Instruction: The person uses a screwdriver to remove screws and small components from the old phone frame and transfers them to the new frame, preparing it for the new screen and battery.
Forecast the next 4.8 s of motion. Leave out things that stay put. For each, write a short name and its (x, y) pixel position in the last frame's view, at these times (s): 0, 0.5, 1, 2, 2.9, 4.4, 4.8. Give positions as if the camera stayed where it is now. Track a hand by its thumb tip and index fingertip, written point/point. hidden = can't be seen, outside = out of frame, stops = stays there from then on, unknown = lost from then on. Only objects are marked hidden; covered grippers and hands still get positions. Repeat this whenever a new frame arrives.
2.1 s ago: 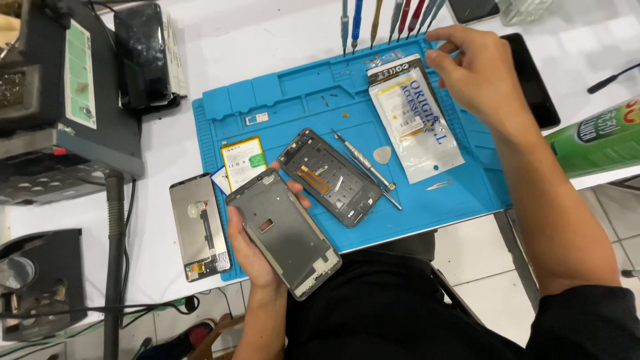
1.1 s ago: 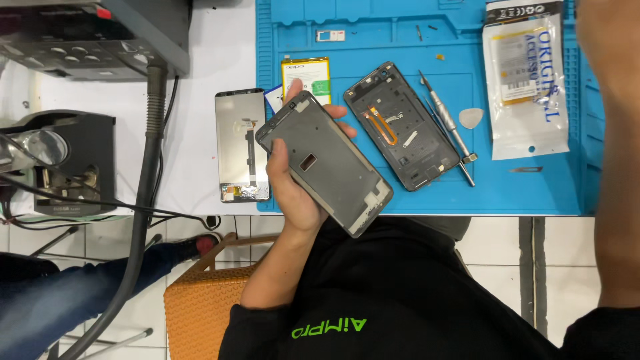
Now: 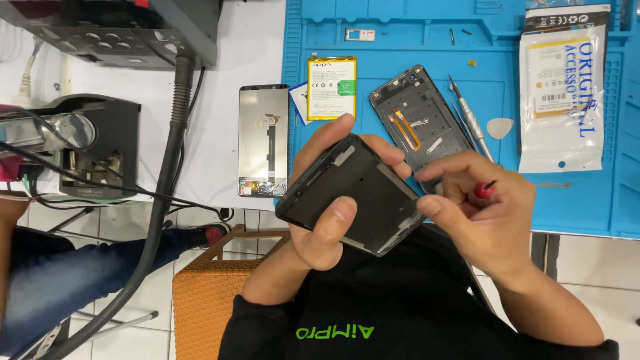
dark gray phone midframe with silver edge patches: (354, 195) (330, 156) (328, 155) (328, 157) (340, 192) (317, 155) (318, 156)
red-handled screwdriver: (484, 191) (407, 190) (390, 185) (384, 176) (447, 196) hidden hidden
left hand: (350, 206)/(350, 128) (335, 144)/(312, 90) (337, 144)/(317, 93) (337, 146)/(317, 97) (346, 190)/(338, 121) (327, 146)/(299, 92) (327, 147)/(297, 94)
right hand: (420, 202)/(424, 188) (411, 209)/(396, 178) (397, 199)/(386, 169) (388, 190)/(380, 160) (403, 205)/(420, 217) (400, 212)/(386, 173) (399, 208)/(384, 171)

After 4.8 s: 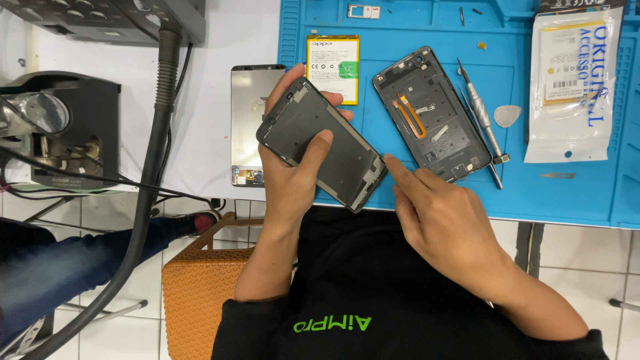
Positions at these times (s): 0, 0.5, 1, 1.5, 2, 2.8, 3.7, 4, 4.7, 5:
right hand: (403, 199)/(388, 160) (405, 199)/(387, 159) (403, 198)/(387, 157) (400, 193)/(382, 154) (398, 191)/(379, 151) (400, 189)/(380, 152) (398, 188)/(377, 151) (395, 187)/(376, 152) (383, 177)/(372, 162) (383, 176)/(371, 159)

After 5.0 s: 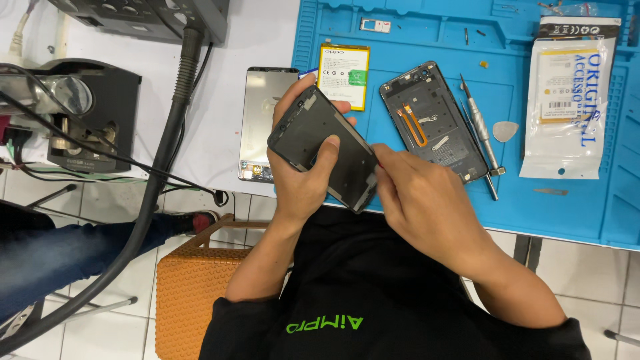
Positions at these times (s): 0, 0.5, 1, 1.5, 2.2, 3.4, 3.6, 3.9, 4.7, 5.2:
red-handled screwdriver: hidden hidden hidden hidden hidden hidden hidden hidden (341, 123) (383, 131)
left hand: (336, 141)/(312, 87) (334, 142)/(312, 88) (336, 144)/(314, 86) (333, 146)/(310, 88) (334, 146)/(314, 88) (332, 145)/(338, 106) (332, 143)/(310, 89) (332, 144)/(310, 89) (333, 147)/(313, 88) (335, 144)/(315, 87)
right hand: (384, 178)/(374, 161) (382, 177)/(369, 152) (374, 168)/(364, 153) (370, 171)/(359, 145) (373, 172)/(363, 147) (355, 153)/(355, 139) (367, 163)/(366, 157) (364, 162)/(359, 145) (345, 137)/(345, 119) (346, 130)/(348, 113)

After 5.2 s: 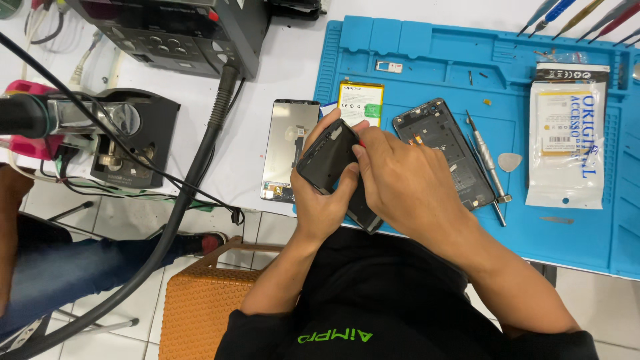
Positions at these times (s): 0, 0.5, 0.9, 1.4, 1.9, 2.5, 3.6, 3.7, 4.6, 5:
dark gray phone midframe with silver edge patches: (341, 175) (349, 176) (365, 201) (380, 219) (383, 230) (382, 212) (387, 210) (386, 211) (357, 172) (357, 172)
red-handled screwdriver: (398, 157) (441, 166) (479, 174) (493, 185) (480, 177) (471, 193) (468, 174) (451, 178) (422, 187) (419, 206)
left hand: (355, 168)/(339, 119) (356, 165)/(340, 116) (378, 193)/(370, 131) (393, 214)/(398, 149) (400, 227)/(408, 171) (399, 212)/(399, 152) (399, 207)/(401, 148) (398, 207)/(404, 150) (362, 166)/(343, 118) (361, 171)/(343, 120)
right hand: (365, 156)/(366, 141) (444, 143)/(420, 134) (439, 159)/(439, 164) (450, 166)/(444, 168) (471, 186)/(451, 154) (426, 193)/(431, 187) (432, 172)/(426, 188) (412, 180)/(418, 193) (420, 201)/(411, 172) (417, 215)/(407, 186)

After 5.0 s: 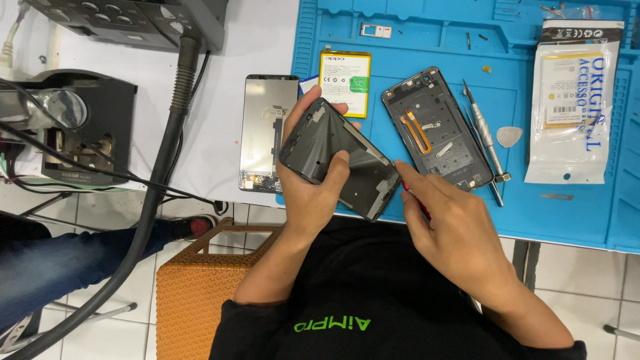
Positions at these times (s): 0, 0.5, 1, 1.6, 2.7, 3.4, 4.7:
dark gray phone midframe with silver edge patches: (340, 159) (343, 159) (339, 160) (336, 161) (339, 178) (328, 165) (324, 164)
red-handled screwdriver: (410, 191) (412, 193) hidden hidden (459, 180) hidden hidden
left hand: (344, 157)/(321, 99) (355, 165)/(320, 94) (349, 167)/(318, 98) (347, 167)/(318, 100) (357, 185)/(326, 119) (342, 163)/(309, 111) (342, 165)/(315, 115)
right hand: (408, 201)/(396, 169) (410, 206)/(400, 169) (400, 203)/(396, 165) (397, 203)/(393, 165) (451, 194)/(456, 158) (377, 193)/(371, 157) (372, 181)/(359, 147)

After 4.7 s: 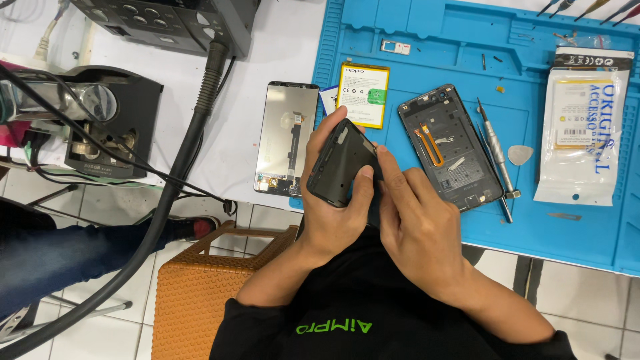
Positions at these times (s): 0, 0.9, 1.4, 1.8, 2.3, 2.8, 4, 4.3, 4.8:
red-handled screwdriver: hidden hidden hidden (450, 160) (402, 174) hidden hidden hidden hidden
left hand: (365, 172)/(342, 123) (366, 172)/(343, 122) (366, 174)/(344, 123) (371, 172)/(346, 118) (371, 166)/(355, 118) (369, 170)/(358, 126) (367, 170)/(349, 126) stops
right hand: (389, 189)/(380, 155) (391, 191)/(380, 156) (388, 186)/(376, 149) (447, 174)/(452, 137) (402, 189)/(393, 159) (397, 187)/(385, 154) (397, 188)/(382, 150) (394, 185)/(384, 153) (397, 189)/(381, 151)

